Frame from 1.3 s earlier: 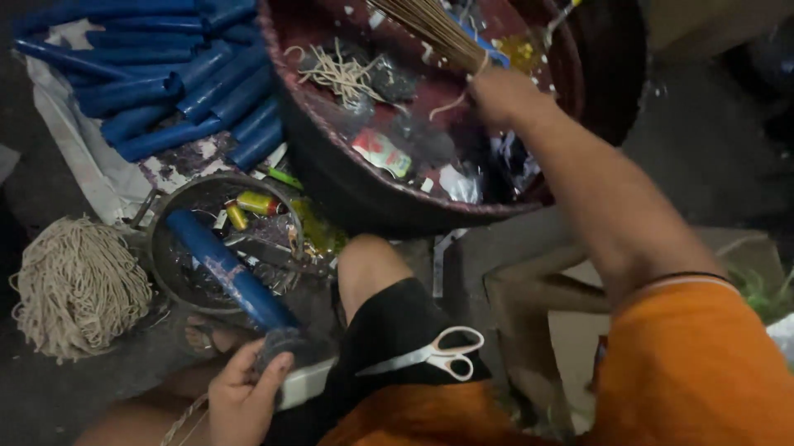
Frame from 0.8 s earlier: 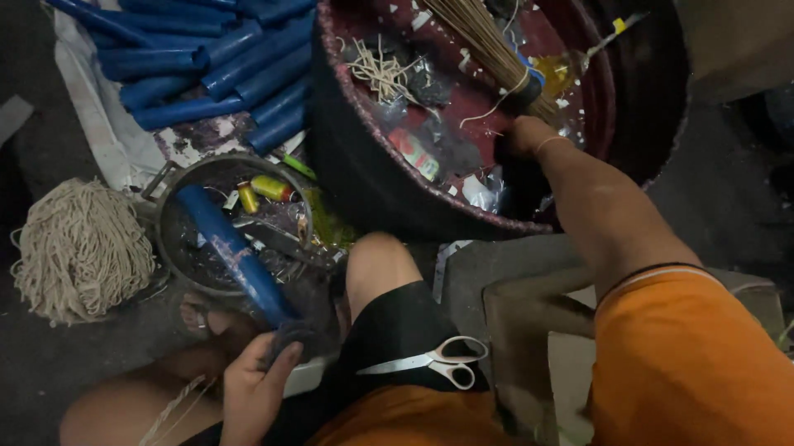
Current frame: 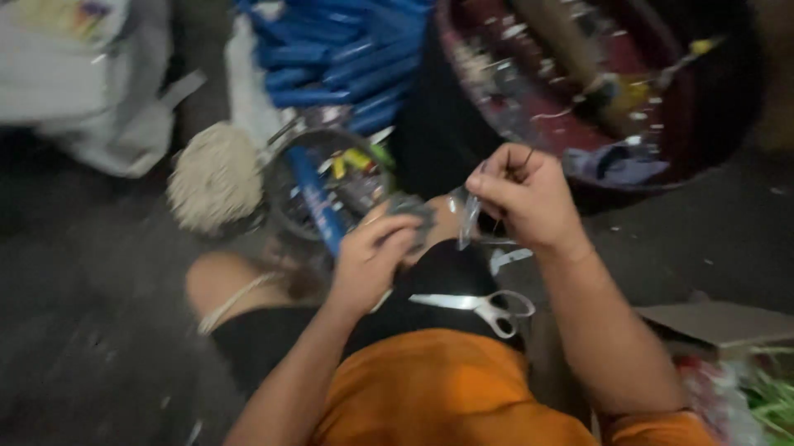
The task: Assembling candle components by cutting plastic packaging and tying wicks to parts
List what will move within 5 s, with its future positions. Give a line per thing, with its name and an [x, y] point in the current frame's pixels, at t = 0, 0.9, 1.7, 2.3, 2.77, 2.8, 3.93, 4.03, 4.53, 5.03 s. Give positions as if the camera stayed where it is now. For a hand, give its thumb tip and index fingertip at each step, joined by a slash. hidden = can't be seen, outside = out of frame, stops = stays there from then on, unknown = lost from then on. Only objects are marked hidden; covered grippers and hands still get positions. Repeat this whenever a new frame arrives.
dark round disc: [408, 219] [368, 260] [383, 249] [192, 274] [210, 291] [211, 287] [186, 312] [191, 295] [213, 275] [231, 283]
clear plastic piece: [466, 217] [379, 266] [386, 250] [189, 271] [210, 288] [211, 284] [187, 308] [192, 291] [210, 272] [232, 280]
white wick string: hidden hidden hidden hidden hidden hidden hidden hidden [258, 300] [268, 273]
thin wooden stick: [522, 165] [449, 227] [445, 232] hidden hidden hidden hidden hidden hidden hidden
left hand: [412, 235]/[416, 221] [364, 262]/[366, 265] [385, 270]/[357, 223] [189, 278]/[175, 271] [199, 290]/[185, 288] [200, 290]/[189, 290] [188, 312]/[182, 302] [195, 295]/[185, 286] [207, 280]/[199, 279] [229, 288]/[219, 270]
right hand: [468, 182]/[486, 181] [398, 267]/[405, 243] [400, 252]/[417, 256] [298, 275]/[293, 270] [278, 299]/[274, 296] [276, 301]/[276, 298] [567, 93]/[576, 87] [577, 116]/[581, 107] [309, 289]/[304, 284] [283, 268]/[286, 269]

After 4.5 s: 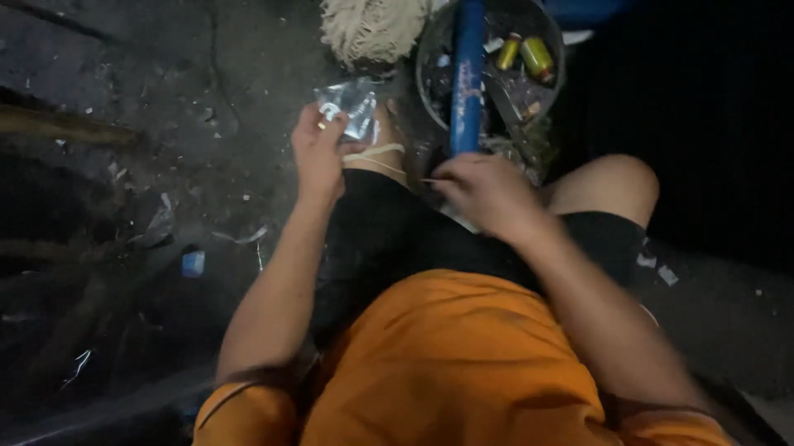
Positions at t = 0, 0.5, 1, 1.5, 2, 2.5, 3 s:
dark round disc: [350, 115] [377, 136] [336, 110] [289, 95] [372, 177] [458, 179] [463, 170]
clear plastic piece: [349, 110] [379, 134] [338, 103] [291, 89] [374, 172] [459, 177] [464, 168]
white wick string: [387, 166] [416, 145] [476, 97] [467, 91] [494, 112] [458, 96] [456, 90]
thin wooden stick: hidden hidden [637, 50] [638, 53] [596, 39] [530, 25] [478, 14]
left hand: [343, 117]/[335, 112] [374, 141]/[372, 116] [325, 101]/[340, 103] [283, 100]/[287, 102] [360, 172]/[365, 158] [449, 180]/[457, 184] [468, 162]/[471, 166]
right hand: [441, 183]/[438, 175] [432, 149]/[433, 150] [593, 74]/[604, 80] [621, 81]/[616, 74] [587, 53]/[596, 60] [470, 31]/[477, 32] [477, 23]/[479, 26]

